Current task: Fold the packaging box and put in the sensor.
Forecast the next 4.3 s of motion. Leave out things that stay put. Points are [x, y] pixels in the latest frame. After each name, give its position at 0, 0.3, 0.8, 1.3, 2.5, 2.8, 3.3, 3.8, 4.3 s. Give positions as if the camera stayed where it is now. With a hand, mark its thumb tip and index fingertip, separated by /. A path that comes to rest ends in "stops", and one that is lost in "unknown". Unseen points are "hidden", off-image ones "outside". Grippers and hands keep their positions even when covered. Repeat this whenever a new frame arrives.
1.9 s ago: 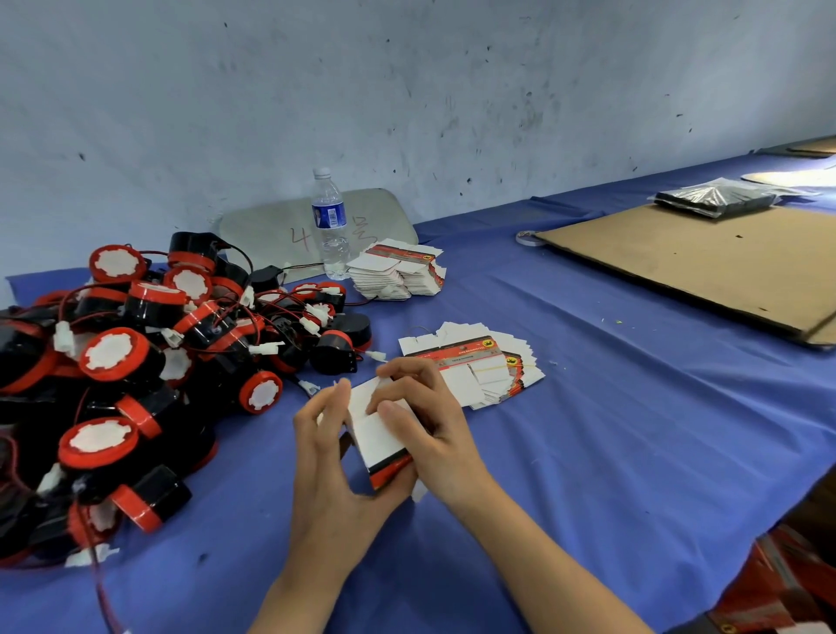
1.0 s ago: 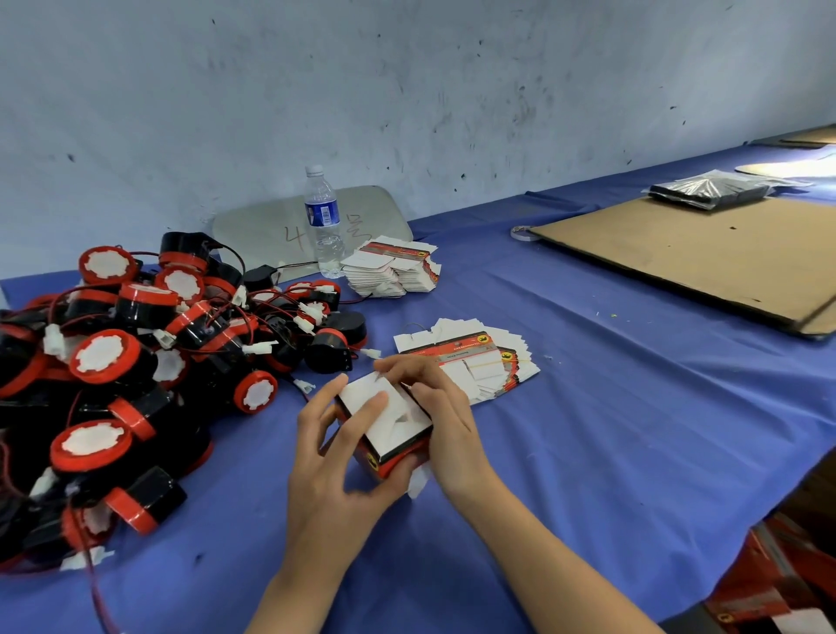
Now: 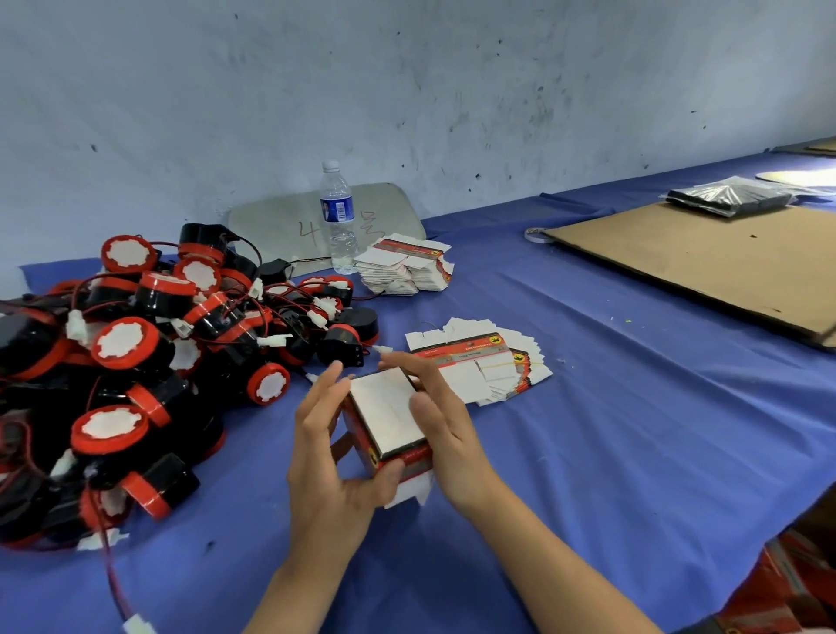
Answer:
red and white packaging box: [389, 425] [390, 448] [341, 495] [352, 534] [368, 448] [344, 434] stops
red and black wired sensor: [112, 437] [112, 437] [157, 414] [225, 415] [276, 418] [273, 414] [270, 419] [313, 399] [334, 406]
left hand: [406, 440]/[347, 367] [293, 401]/[291, 373] [190, 430]/[131, 418] [272, 395]/[204, 387] [273, 401]/[308, 384] [297, 405]/[277, 383] [313, 415]/[230, 363] [338, 422]/[278, 361] [358, 421]/[314, 361]
right hand: [401, 388]/[380, 360] [383, 386]/[369, 402] [403, 398]/[402, 421] [342, 572]/[292, 484] [415, 400]/[421, 406] [435, 371]/[439, 400] [323, 490]/[323, 435] [389, 409]/[361, 394] [391, 402]/[377, 377]

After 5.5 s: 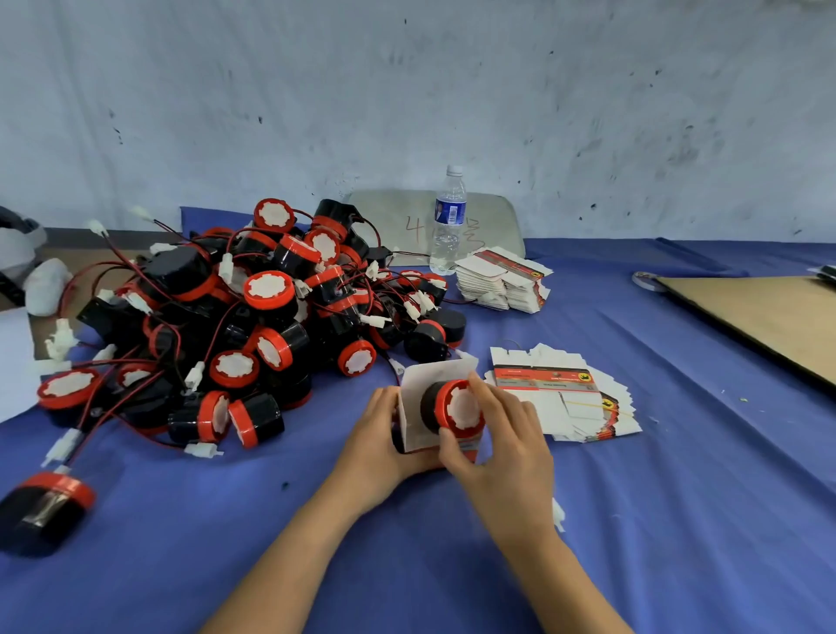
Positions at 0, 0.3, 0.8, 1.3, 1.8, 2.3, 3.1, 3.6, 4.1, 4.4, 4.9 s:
red and white packaging box: [425, 418] [435, 409] [435, 404] [440, 410] [454, 405] [459, 407] [426, 399] [455, 409] [472, 419] [467, 417] [465, 418]
red and black wired sensor: [453, 408] [429, 430] [430, 423] [432, 422] [448, 426] [448, 427] [415, 414] [445, 418] [468, 432] [463, 424] [459, 425]
left hand: [452, 452]/[424, 404] [456, 450]/[428, 399] [448, 437]/[444, 419] [449, 434]/[439, 419] [451, 442]/[460, 419] [471, 460]/[481, 418] [440, 434]/[452, 413] [454, 439]/[477, 399] [480, 451]/[464, 377] [469, 443]/[440, 372] [459, 439]/[465, 401]
right hand: [444, 428]/[468, 380] [439, 448]/[432, 432] [469, 442]/[459, 431] [480, 426]/[474, 421] [466, 426]/[463, 425] [481, 427]/[478, 440] [444, 431]/[459, 428] [486, 407]/[485, 399] [488, 409]/[486, 412] [483, 406]/[473, 421] [488, 406]/[481, 415]

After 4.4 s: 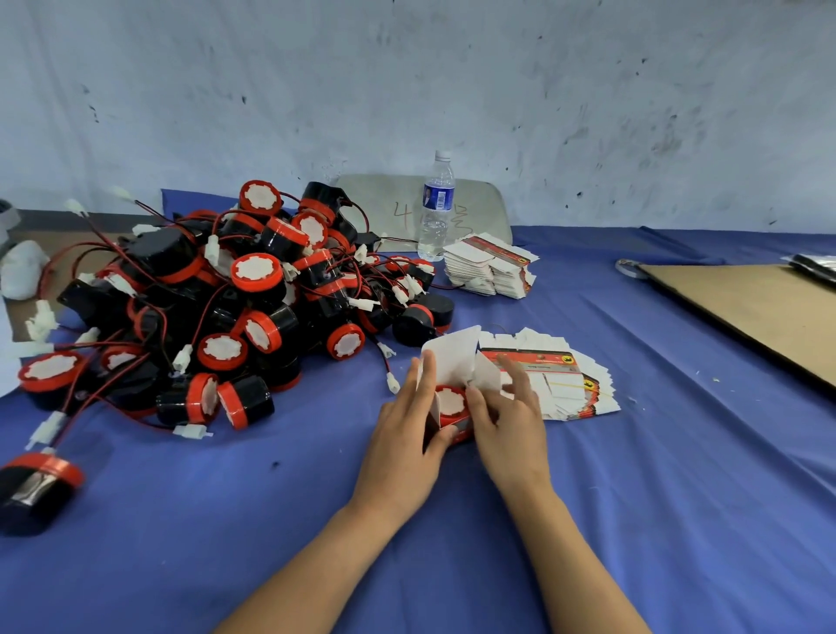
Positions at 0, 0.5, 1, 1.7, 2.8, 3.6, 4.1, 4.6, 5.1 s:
red and white packaging box: [455, 395] [452, 397] [448, 397] [429, 406] [457, 409] [469, 426] [455, 417] [447, 410] [447, 406]
left hand: [456, 422]/[428, 352] [446, 419]/[453, 382] [432, 412]/[443, 401] [439, 396]/[437, 387] [446, 428]/[460, 413] [475, 445]/[483, 432] [447, 417]/[454, 419] [413, 400]/[420, 380] [419, 395]/[427, 388]
right hand: [470, 387]/[460, 402] [475, 386]/[468, 395] [465, 394]/[458, 397] [446, 405]/[454, 378] [479, 400]/[464, 404] [484, 370]/[473, 374] [454, 399]/[447, 384] [442, 407]/[442, 385] [448, 404]/[439, 394]

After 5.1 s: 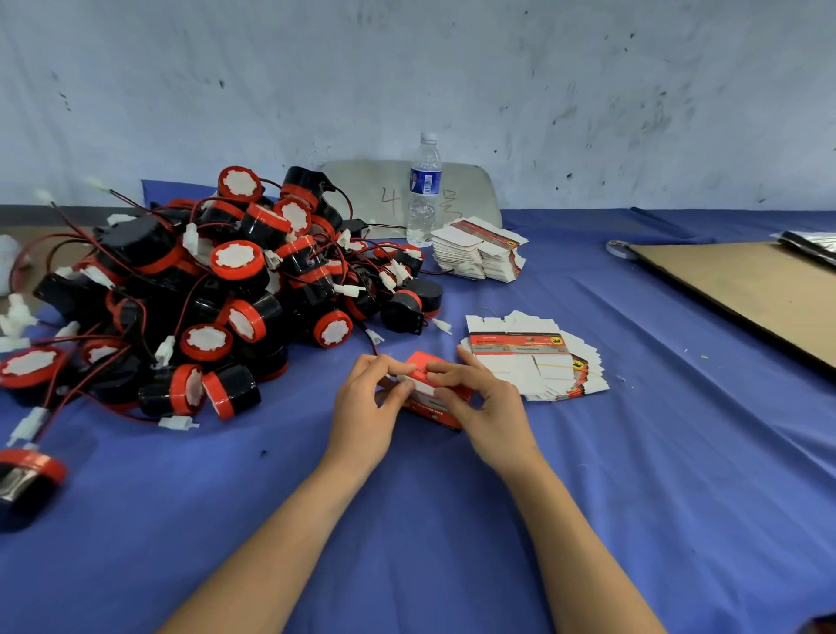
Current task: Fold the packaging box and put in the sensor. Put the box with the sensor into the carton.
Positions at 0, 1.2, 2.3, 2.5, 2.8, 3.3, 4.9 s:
red and white packaging box: [435, 390] [421, 390] [422, 390] [425, 391] [434, 388] [400, 388] hidden
left hand: [406, 380]/[415, 372] [409, 381]/[407, 373] [406, 382]/[417, 367] [407, 383]/[424, 366] [426, 393]/[428, 354] [419, 402]/[412, 371] [421, 383]/[390, 319]
right hand: [436, 388]/[425, 377] [432, 385]/[423, 377] [433, 402]/[412, 384] [435, 401]/[427, 365] [441, 398]/[440, 362] [420, 424]/[408, 359] unknown

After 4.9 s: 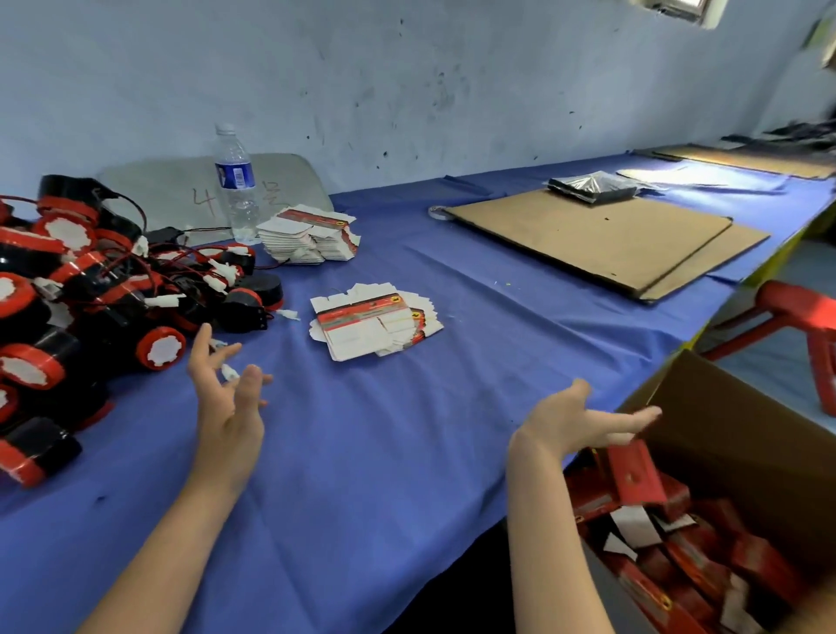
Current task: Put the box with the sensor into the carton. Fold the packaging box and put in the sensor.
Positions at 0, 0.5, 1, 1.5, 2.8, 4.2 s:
red and white packaging box: [366, 323] [364, 319] [374, 316] [389, 269] [259, 344] [259, 363]
left hand: [257, 366]/[215, 317] [273, 365]/[262, 331] [270, 368]/[265, 332] [267, 367]/[268, 336] [307, 373]/[229, 308] [275, 378]/[293, 360]

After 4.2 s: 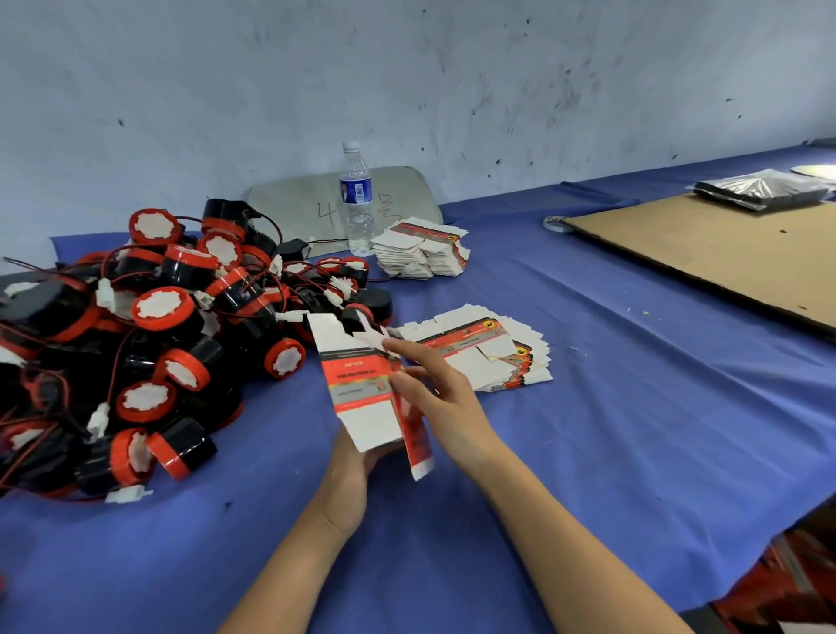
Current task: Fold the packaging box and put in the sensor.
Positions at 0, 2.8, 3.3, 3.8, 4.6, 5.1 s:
red and white packaging box: [372, 390] [421, 383] [414, 393] [413, 441] [394, 454] [398, 436]
right hand: [394, 371]/[383, 339] [409, 375]/[457, 302] [397, 387]/[428, 320] [470, 324]/[454, 313] [394, 395]/[377, 344] [421, 369]/[383, 362]

